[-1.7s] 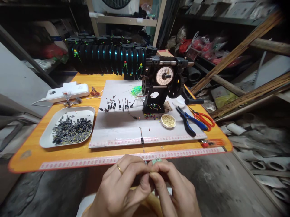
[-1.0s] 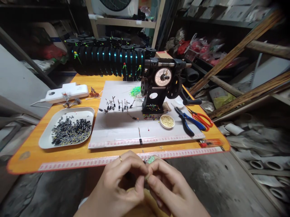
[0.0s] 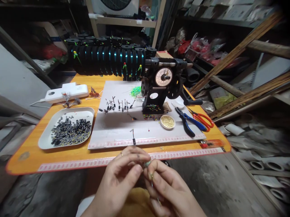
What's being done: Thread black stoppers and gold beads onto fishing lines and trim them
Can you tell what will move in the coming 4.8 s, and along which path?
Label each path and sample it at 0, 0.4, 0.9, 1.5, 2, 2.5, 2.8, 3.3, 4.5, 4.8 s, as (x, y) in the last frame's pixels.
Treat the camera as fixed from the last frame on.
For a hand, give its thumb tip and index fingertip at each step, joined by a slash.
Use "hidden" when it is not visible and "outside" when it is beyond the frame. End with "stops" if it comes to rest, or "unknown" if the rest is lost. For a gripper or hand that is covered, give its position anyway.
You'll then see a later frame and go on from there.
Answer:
fishing line rig with black stoppers: (134, 142) (133, 142) (137, 142) (143, 142) (138, 142) (139, 141) (140, 143) (141, 142) stops
left hand: (142, 165)/(152, 162) (146, 174)/(158, 173) (149, 178)/(159, 178) (144, 175)/(148, 179) (144, 180)/(149, 182) (148, 179)/(162, 169) (152, 175)/(161, 176) (150, 176)/(162, 179) (147, 171)/(156, 182) (143, 175)/(153, 172)
right hand: (152, 172)/(152, 182) (153, 170)/(154, 181) (152, 173)/(153, 185) (151, 173)/(151, 182) (151, 176)/(153, 187) (158, 174)/(156, 184) (160, 175)/(158, 184) (159, 175)/(159, 186) (154, 175)/(157, 183) (157, 175)/(158, 182)

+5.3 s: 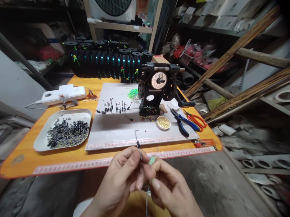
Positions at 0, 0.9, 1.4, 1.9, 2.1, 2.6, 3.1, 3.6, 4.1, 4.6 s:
fishing line rig with black stoppers: (138, 145) (133, 140) (133, 133) (138, 124) (136, 124) (136, 124) (131, 137) (140, 139) (135, 144) (135, 144)
red-handled scissors: (194, 119) (194, 119) (194, 119) (194, 119) (194, 119) (194, 119) (194, 119) (194, 119) (194, 119) (187, 134)
left hand: (140, 151)/(149, 163) (142, 172)/(144, 167) (124, 156)/(132, 161) (122, 141)/(125, 143) (122, 141)/(125, 144) (120, 141)/(123, 144) (136, 155)/(136, 164) (147, 162)/(147, 160) (146, 166)/(144, 169) (136, 162)/(141, 169)
right hand: (153, 177)/(154, 185) (151, 171)/(150, 178) (151, 151)/(148, 156) (148, 142)/(147, 145) (148, 143)/(147, 145) (148, 143)/(146, 145) (148, 161)/(146, 162) (156, 168)/(154, 170) (193, 135)/(187, 130) unknown

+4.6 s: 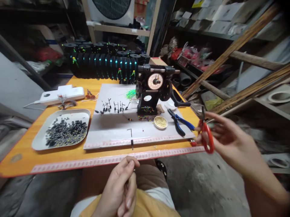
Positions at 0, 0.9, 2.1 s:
red-handled scissors: (183, 133) (150, 201) (187, 118)
left hand: (133, 160)/(138, 167) (130, 167)/(136, 176) (133, 180)/(138, 192)

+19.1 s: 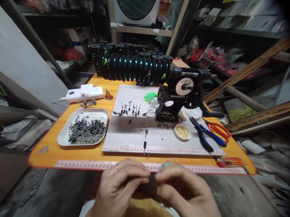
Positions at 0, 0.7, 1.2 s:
left hand: (143, 174)/(151, 178) (154, 200)/(147, 175) (156, 188)/(172, 196)
right hand: (158, 188)/(157, 182) (152, 193)/(167, 183) (152, 184)/(160, 171)

